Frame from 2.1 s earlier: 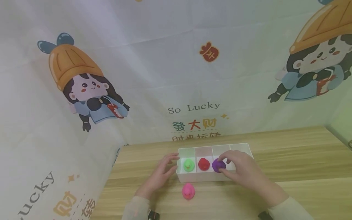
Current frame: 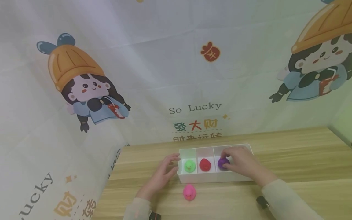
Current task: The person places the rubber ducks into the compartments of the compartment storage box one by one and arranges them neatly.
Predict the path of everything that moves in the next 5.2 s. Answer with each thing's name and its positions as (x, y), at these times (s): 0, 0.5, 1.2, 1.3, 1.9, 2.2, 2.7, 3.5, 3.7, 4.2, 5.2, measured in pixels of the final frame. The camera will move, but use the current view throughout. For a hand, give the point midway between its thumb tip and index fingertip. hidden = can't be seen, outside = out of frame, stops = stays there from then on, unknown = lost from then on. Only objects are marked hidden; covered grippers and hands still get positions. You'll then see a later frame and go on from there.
right hand: (215, 159) (215, 159) (216, 160) (216, 160) (213, 158) (210, 156) (206, 162) (192, 177) (188, 179) (184, 185) (183, 187)

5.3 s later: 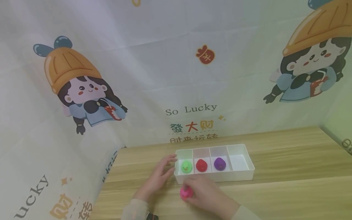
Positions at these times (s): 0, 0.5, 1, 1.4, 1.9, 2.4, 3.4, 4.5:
pink rubber duck: (186, 193) (186, 193) (187, 193) (189, 192) (193, 186) (199, 180) (216, 166) (236, 156)
right hand: (180, 188) (179, 188) (179, 187) (181, 187) (186, 180) (192, 175) (209, 164) (227, 155)

